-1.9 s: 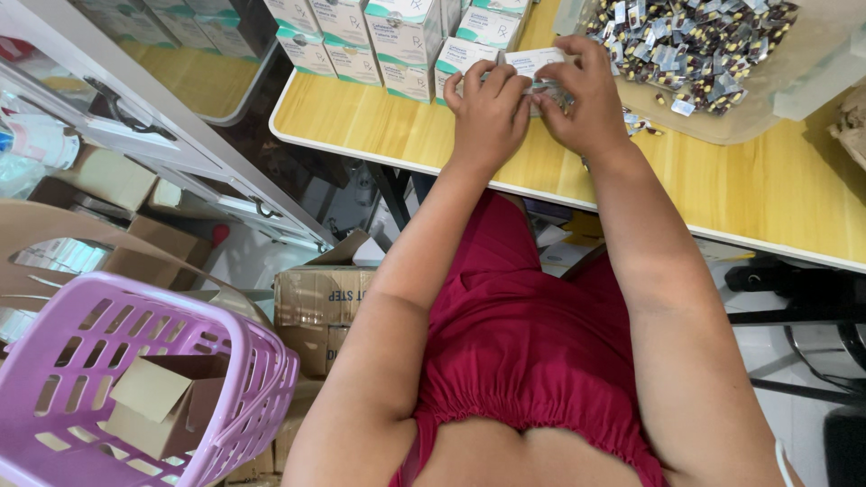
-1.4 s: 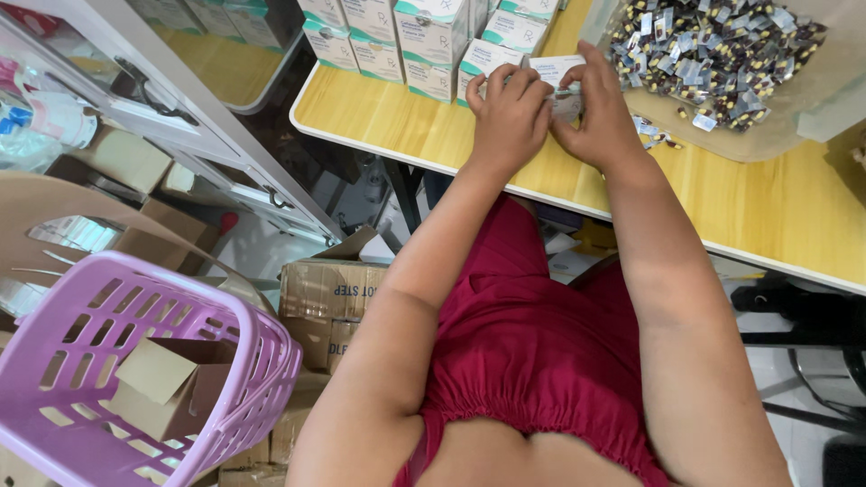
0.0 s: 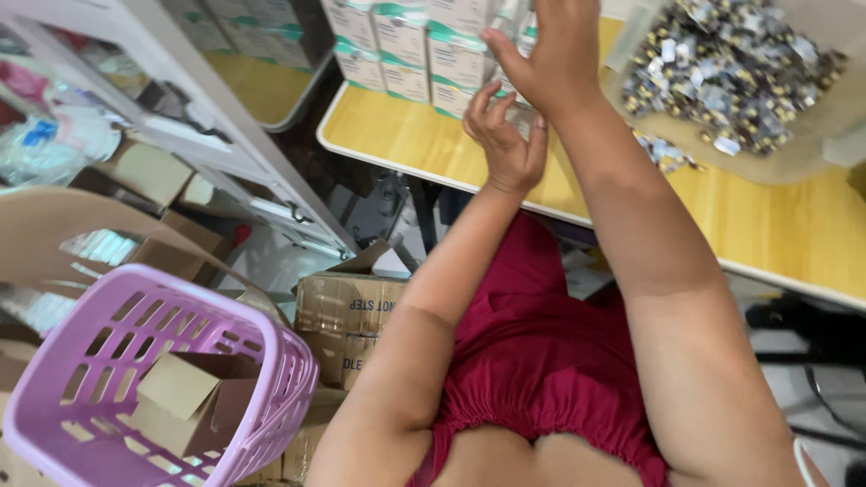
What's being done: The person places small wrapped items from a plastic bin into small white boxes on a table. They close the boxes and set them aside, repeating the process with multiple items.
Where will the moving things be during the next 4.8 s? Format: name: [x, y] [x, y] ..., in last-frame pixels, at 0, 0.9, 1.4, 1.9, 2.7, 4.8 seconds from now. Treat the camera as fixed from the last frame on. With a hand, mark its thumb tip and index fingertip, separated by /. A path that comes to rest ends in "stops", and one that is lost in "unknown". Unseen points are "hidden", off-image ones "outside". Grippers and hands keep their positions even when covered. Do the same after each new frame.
white and teal box with open flaps: hidden hidden outside [822, 112] [700, 122] [647, 117]
left hand: [541, 119]/[510, 93] [674, 140]/[679, 133] [812, 190]/[819, 186] [715, 176]/[726, 75] [652, 142]/[670, 86] [636, 169]/[622, 90]
right hand: [498, 39]/outside outside outside [787, 155]/[815, 148] [677, 169]/[689, 164] outside

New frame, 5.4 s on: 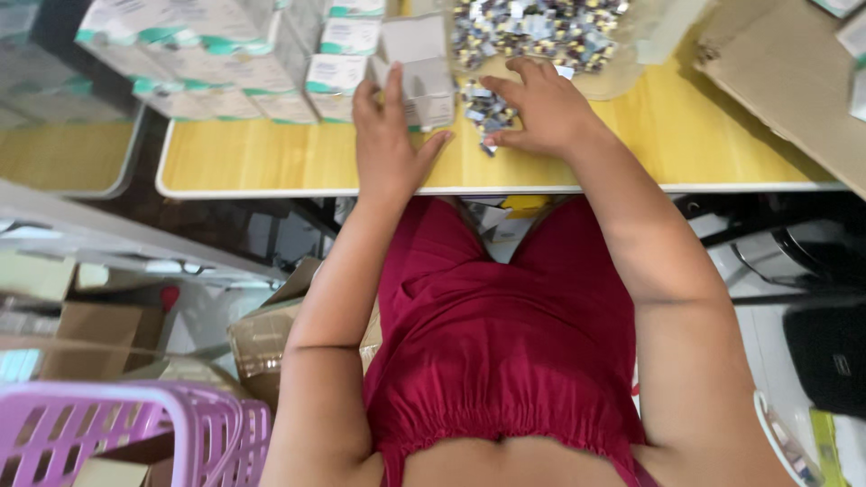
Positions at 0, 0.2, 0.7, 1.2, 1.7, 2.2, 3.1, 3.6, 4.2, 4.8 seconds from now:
white and teal box with open flaps: [422, 84] [413, 98] [413, 98] [413, 98] [410, 92] [410, 85] [416, 92] [402, 111] stops
left hand: [446, 138]/[393, 70] [455, 140]/[437, 104] [483, 157]/[481, 149] [469, 158]/[454, 147] [448, 164]/[451, 162] [402, 85]/[400, 72] [395, 113]/[381, 63] [458, 143]/[465, 130] [527, 115]/[496, 82] [540, 143]/[529, 99]
right hand: [494, 139]/[487, 80] [476, 125]/[463, 101] [484, 92]/[483, 84] [400, 75]/[395, 69] [406, 56]/[416, 44] [412, 7]/[404, 17] [477, 68]/[463, 58] [462, 106]/[455, 99] [561, 75]/[541, 71] [557, 80]/[539, 79]

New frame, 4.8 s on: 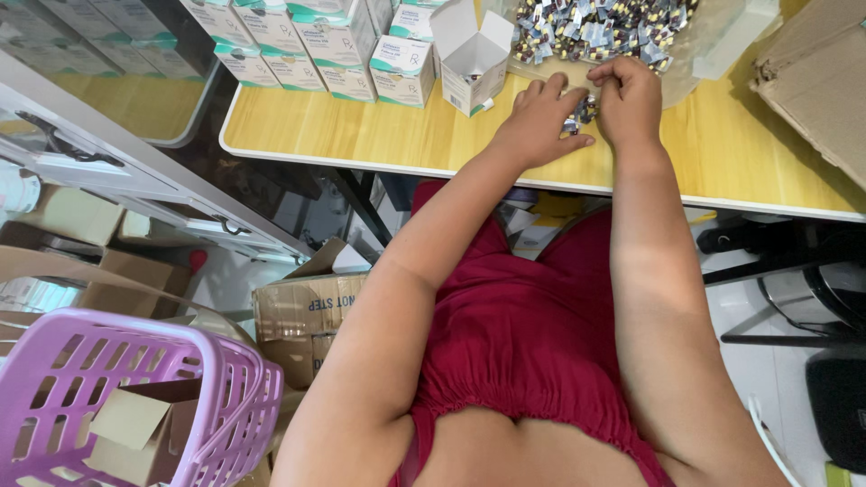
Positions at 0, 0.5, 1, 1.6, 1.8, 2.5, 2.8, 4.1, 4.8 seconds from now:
white and teal box with open flaps: [474, 68] [474, 68] [474, 68] [476, 47] [484, 54] [457, 78] stops
left hand: [587, 139]/[583, 94] [572, 112]/[569, 113] unknown
right hand: [614, 80]/[596, 76] [605, 86]/[589, 83] [601, 87]/[585, 85] [603, 51]/outside [581, 56]/[631, 1] [561, 64]/[564, 52] [544, 85]/[548, 77] [543, 76]/[554, 75] [456, 61]/[463, 53]

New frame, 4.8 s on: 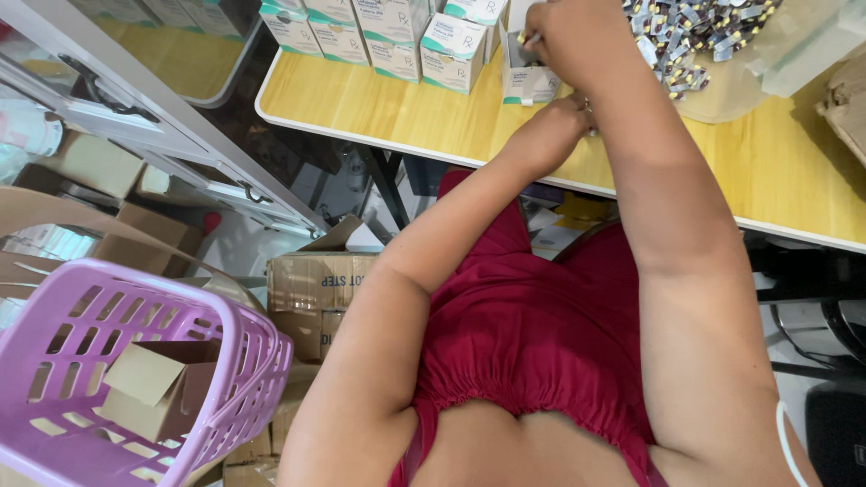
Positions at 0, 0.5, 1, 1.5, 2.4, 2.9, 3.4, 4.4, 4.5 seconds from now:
white and teal box with open flaps: [528, 68] [528, 68] [528, 68] [528, 68] [528, 68] [528, 68] [528, 68] [542, 59] [546, 56]
handful of small wrapped capsules: hidden hidden [636, 116] [637, 105] [654, 108] [657, 100] [552, 10] hidden hidden
left hand: [583, 129]/[601, 123] [584, 130]/[594, 124] [585, 128]/[597, 117] [593, 125]/[600, 114] [538, 49]/[555, 28] [544, 64]/[559, 53] [589, 125]/[598, 116] [532, 82]/[537, 38] [540, 85]/[543, 44]
right hand: [529, 46]/[537, 39] [546, 33]/[540, 28] [624, 134]/[642, 84] [626, 111]/[631, 95] [636, 107]/[640, 96] [639, 99]/[644, 89] [541, 15]/outside [549, 101]/[557, 104] [546, 99]/[551, 104]

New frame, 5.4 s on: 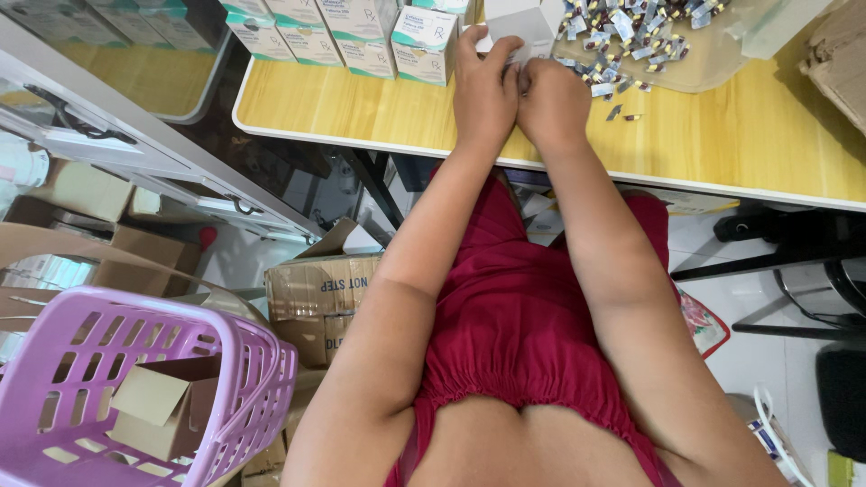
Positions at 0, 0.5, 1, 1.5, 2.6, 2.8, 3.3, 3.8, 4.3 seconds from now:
left hand: [512, 69]/[516, 41] [519, 73]/[516, 42] [555, 111]/[563, 102] [559, 118]/[559, 113] [594, 97]/[599, 67] [590, 109]/[581, 71] [581, 96]/[592, 89] [541, 12]/outside [590, 73]/[584, 59]
right hand: [517, 76]/[525, 87] [760, 59]/[761, 59] [593, 102]/[603, 68] [590, 54]/[593, 34] [650, 41]/[645, 32] [644, 47]/[639, 39] [636, 52]/[632, 45] [635, 54]/[631, 47] [650, 51]/[648, 29]

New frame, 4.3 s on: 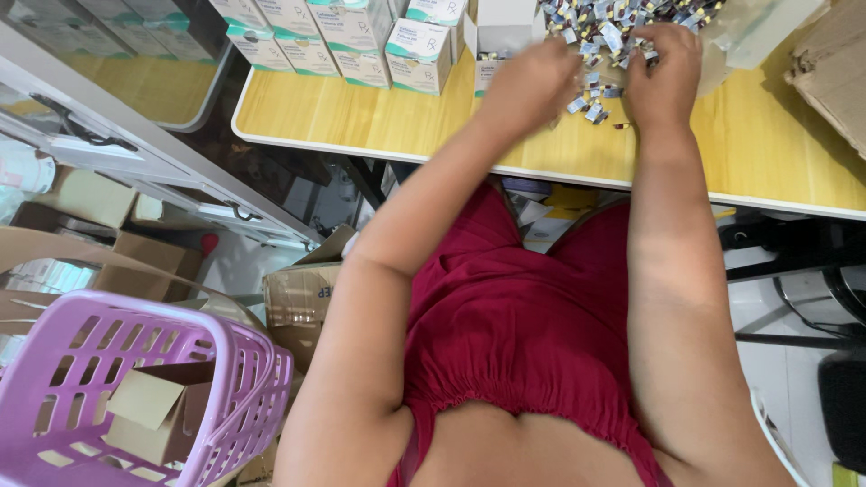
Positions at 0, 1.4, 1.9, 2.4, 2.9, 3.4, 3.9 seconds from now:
left hand: [579, 78]/[573, 65] [574, 117]/[571, 109] [576, 111]/[574, 104] [522, 22]/[520, 14] [466, 98]/[459, 97] [471, 87]/[483, 84] [532, 75]/[544, 68]
right hand: [640, 56]/[637, 35] [582, 69]/[582, 52] [594, 67]/[591, 48] [592, 63]/[592, 48] [593, 44]/[595, 23] [541, 0]/outside [540, 90]/[540, 70]

